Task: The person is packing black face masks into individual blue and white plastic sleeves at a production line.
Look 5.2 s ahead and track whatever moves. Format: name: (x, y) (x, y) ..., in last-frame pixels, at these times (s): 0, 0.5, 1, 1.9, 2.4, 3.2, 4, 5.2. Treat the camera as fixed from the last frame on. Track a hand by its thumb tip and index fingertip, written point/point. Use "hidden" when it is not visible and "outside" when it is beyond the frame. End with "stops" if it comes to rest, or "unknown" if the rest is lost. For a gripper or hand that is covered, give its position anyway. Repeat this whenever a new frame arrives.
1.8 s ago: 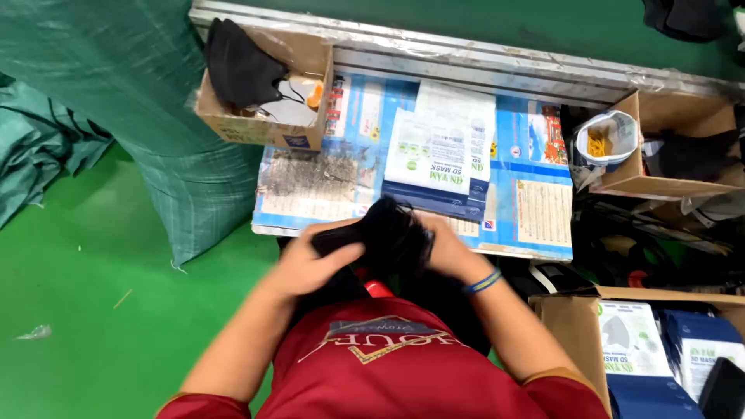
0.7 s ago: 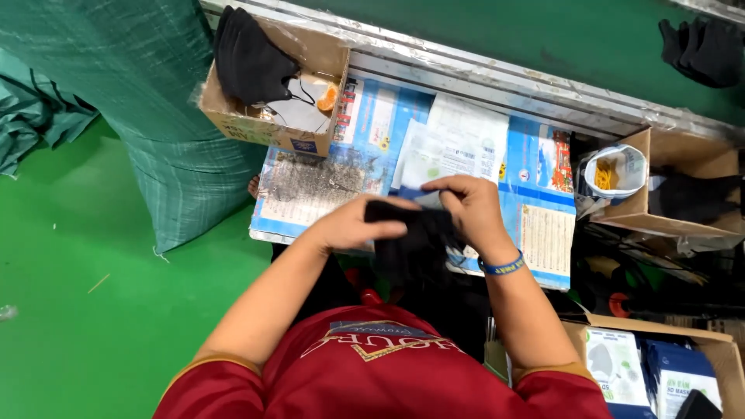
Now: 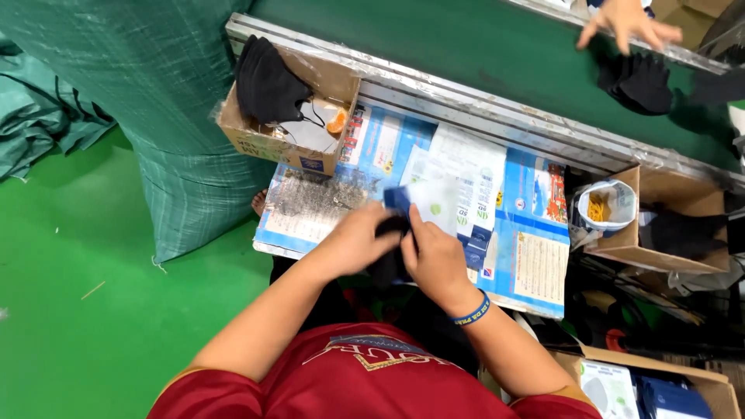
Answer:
stack of black face masks: (390, 247) (404, 234) hidden hidden hidden hidden hidden hidden
blue and white plastic sleeve: (428, 209) (444, 221) (410, 319) (435, 303) (431, 296) (439, 296) (448, 241) hidden
left hand: (396, 224)/(396, 204) (406, 235)/(415, 225) (405, 337)/(401, 339) (418, 286)/(410, 278) (419, 293)/(414, 280) (425, 295)/(418, 287) (406, 188)/(391, 191) (330, 222)/(333, 211)
right hand: (407, 236)/(411, 206) (414, 231)/(419, 203) (413, 310)/(404, 289) (457, 283)/(455, 277) (436, 285)/(437, 283) (442, 289)/(442, 281) (539, 247)/(532, 244) unknown

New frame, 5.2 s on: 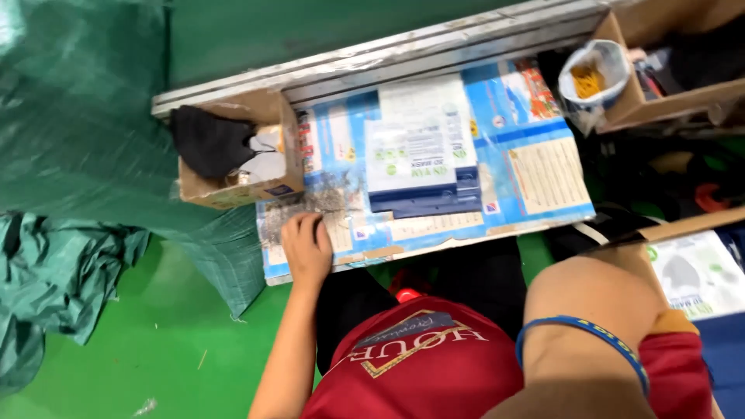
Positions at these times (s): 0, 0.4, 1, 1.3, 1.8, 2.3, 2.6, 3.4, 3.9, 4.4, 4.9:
stack of black face masks: hidden hidden outside (457, 14) (394, 11) outside (372, 167) (368, 224) (366, 259) (430, 265) (405, 245)
left hand: (323, 228)/(320, 218) (325, 230)/(325, 221) (356, 260)/(349, 249) (362, 259)/(356, 248) (351, 138)/(338, 110) (412, 14)/outside (365, 195)/(332, 131) (346, 253)/(325, 211) (360, 256)/(351, 229) (424, 262)/(421, 244) (393, 248)/(403, 230)

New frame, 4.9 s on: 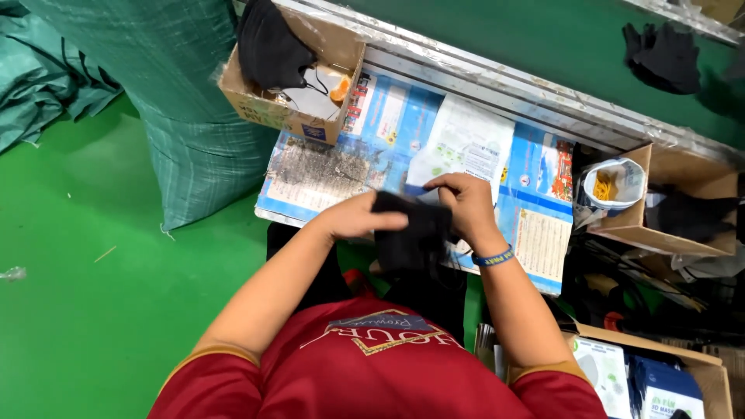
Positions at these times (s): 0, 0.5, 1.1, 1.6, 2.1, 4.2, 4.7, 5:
stack of black face masks: (410, 236) (400, 201) (391, 205) hidden hidden hidden hidden hidden
blue and white plastic sleeve: (448, 177) (442, 188) (443, 193) (403, 276) (414, 276) outside hidden hidden
left hand: (402, 233)/(412, 222) (400, 193)/(408, 175) (399, 208)/(399, 203) (401, 284)/(415, 271) (410, 258)/(409, 231) outside outside (312, 2)/outside
right hand: (441, 189)/(430, 185) (431, 190)/(431, 172) (421, 202)/(423, 172) (385, 294)/(376, 262) (428, 256)/(423, 250) (502, 236)/(500, 240) stops

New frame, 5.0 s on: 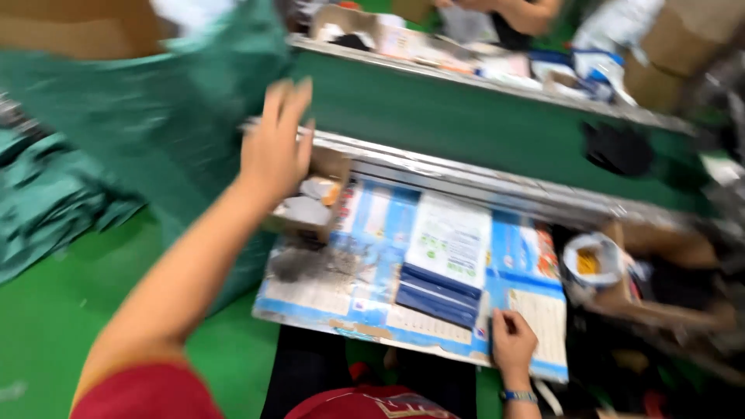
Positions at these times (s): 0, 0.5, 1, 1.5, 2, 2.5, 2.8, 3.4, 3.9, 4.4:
stack of black face masks: (617, 149) (617, 149) (465, 80) (445, 133) (363, 307) (344, 342) (405, 349) (415, 332) (370, 319) (366, 335)
blue and white plastic sleeve: (448, 242) (448, 242) (448, 242) (448, 242) (448, 242) (448, 242) (448, 242) (450, 243) (449, 258) (439, 280)
left hand: (305, 129)/(299, 88) (334, 286)/(332, 271) (413, 165)/(400, 149) (454, 168)/(435, 119) (365, 307)/(365, 268) (341, 340)/(354, 318) (402, 334)/(414, 296) (414, 306)/(418, 287) (389, 267)/(388, 260) (398, 280)/(406, 261)
right hand: (496, 312)/(499, 315) (593, 163)/(625, 148) (459, 139)/(468, 134) (471, 153)/(478, 137) (379, 312)/(386, 295) (431, 320)/(430, 303) (451, 294)/(452, 288) (454, 266)/(445, 261) (448, 274)/(446, 251) (441, 271)/(434, 260)

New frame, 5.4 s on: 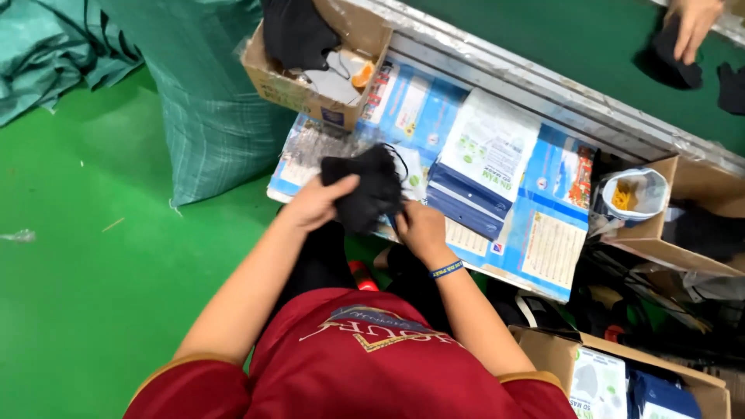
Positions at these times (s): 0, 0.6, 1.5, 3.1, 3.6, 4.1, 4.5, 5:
stack of black face masks: (365, 189) (414, 204) (385, 196) hidden hidden hidden hidden hidden
blue and white plastic sleeve: (403, 186) (405, 175) (425, 175) (404, 279) (413, 276) (451, 265) (441, 277) (442, 291)
left hand: (351, 177)/(363, 167) (397, 199)/(408, 185) (394, 196)/(403, 185) (424, 264)/(423, 249) (424, 265)/(420, 253) (413, 259)/(410, 245) (435, 268)/(432, 248) (445, 280)/(446, 259)
right hand: (401, 214)/(399, 197) (428, 191)/(425, 178) (400, 211)/(404, 180) unknown

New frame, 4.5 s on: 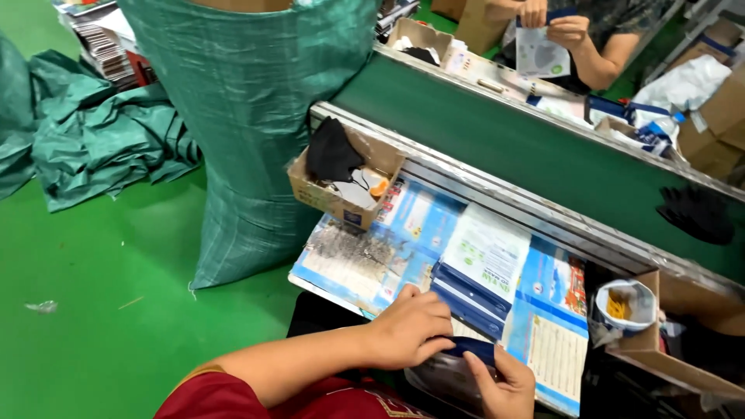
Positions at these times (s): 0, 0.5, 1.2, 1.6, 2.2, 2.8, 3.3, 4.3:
blue and white plastic sleeve: (454, 367) (455, 380) (469, 371) (480, 368) (489, 375) (488, 376) hidden hidden
left hand: (447, 352)/(445, 333) (456, 363)/(457, 343) (447, 338)/(437, 331) (459, 349)/(461, 341) (461, 353)/(442, 345) (476, 362)/(466, 348) (375, 82)/(386, 82) (369, 271)/(366, 251)
right hand: (473, 359)/(476, 349) (471, 367)/(472, 356) (519, 367)/(519, 366) (491, 369)/(491, 364) (519, 378)/(517, 366) (526, 382)/(520, 370) (558, 343)/(551, 339) (518, 333)/(537, 327)

